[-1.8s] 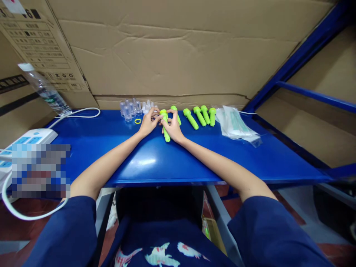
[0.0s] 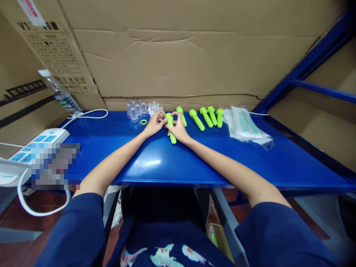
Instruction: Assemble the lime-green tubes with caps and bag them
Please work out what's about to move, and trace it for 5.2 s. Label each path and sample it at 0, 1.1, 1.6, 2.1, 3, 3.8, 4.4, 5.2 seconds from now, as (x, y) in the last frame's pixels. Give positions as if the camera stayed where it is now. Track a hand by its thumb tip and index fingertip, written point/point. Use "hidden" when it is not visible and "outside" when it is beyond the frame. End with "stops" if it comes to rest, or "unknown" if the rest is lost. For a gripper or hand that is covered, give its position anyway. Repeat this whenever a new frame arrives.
lime-green tube: (171, 129) (171, 129) (170, 128) (170, 128) (174, 120) (175, 124) stops
right hand: (163, 124)/(172, 116) (166, 125)/(172, 116) (166, 124)/(172, 116) (165, 123)/(173, 115) (169, 112)/(176, 109) (168, 115)/(175, 109) stops

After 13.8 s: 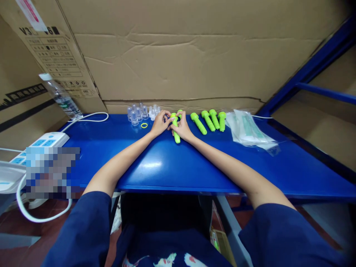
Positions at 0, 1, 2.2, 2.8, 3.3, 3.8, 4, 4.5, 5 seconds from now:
lime-green tube: (175, 129) (176, 129) (176, 126) (176, 125) (178, 122) (180, 117) (191, 109) (191, 120) (188, 120)
right hand: (167, 125)/(176, 117) (167, 123)/(176, 117) (170, 119)/(176, 116) (169, 123)/(178, 116) (170, 120)/(179, 115) (175, 123)/(177, 104) (186, 118)/(187, 101) (183, 119)/(186, 112) (180, 122)/(183, 117)

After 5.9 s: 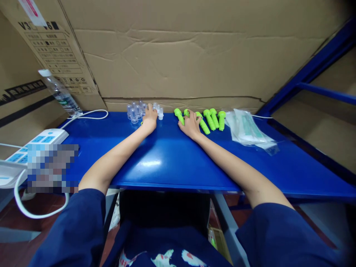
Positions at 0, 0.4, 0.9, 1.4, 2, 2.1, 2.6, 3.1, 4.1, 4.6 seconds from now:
lime-green tube: (181, 118) (181, 117) (179, 119) (177, 119) (172, 122) (170, 122) (169, 123) (172, 122) (179, 128) (177, 128)
small yellow-green ring: hidden hidden hidden (166, 124) (161, 119) (160, 117) (162, 119) hidden hidden hidden
left hand: (155, 116)/(156, 113) (155, 108)/(158, 107) (169, 125)/(167, 122) (168, 126)/(165, 126) (161, 114)/(161, 118) (161, 113)/(161, 117) (163, 115)/(163, 119) (167, 114)/(167, 111) (169, 116)/(171, 114) (168, 115)/(171, 114)
right hand: (179, 122)/(180, 118) (180, 121)/(181, 118) (178, 122)/(180, 120) (178, 122)/(179, 117) (172, 124)/(173, 121) (172, 123)/(171, 118) (170, 127)/(168, 113) (173, 125)/(167, 113) (168, 123)/(170, 113) (167, 123)/(172, 115)

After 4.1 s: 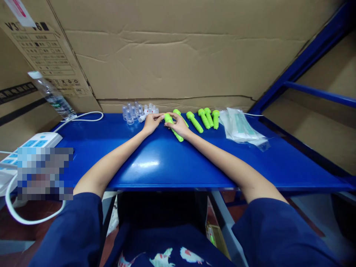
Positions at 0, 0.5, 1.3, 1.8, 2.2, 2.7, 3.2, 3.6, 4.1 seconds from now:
right hand: (164, 123)/(165, 114) (163, 123)/(168, 115) (163, 122)/(169, 116) (163, 120)/(172, 116) (164, 119)/(172, 115) (164, 118)/(171, 113) (162, 119)/(170, 115) (162, 120)/(171, 117) (162, 120)/(173, 120)

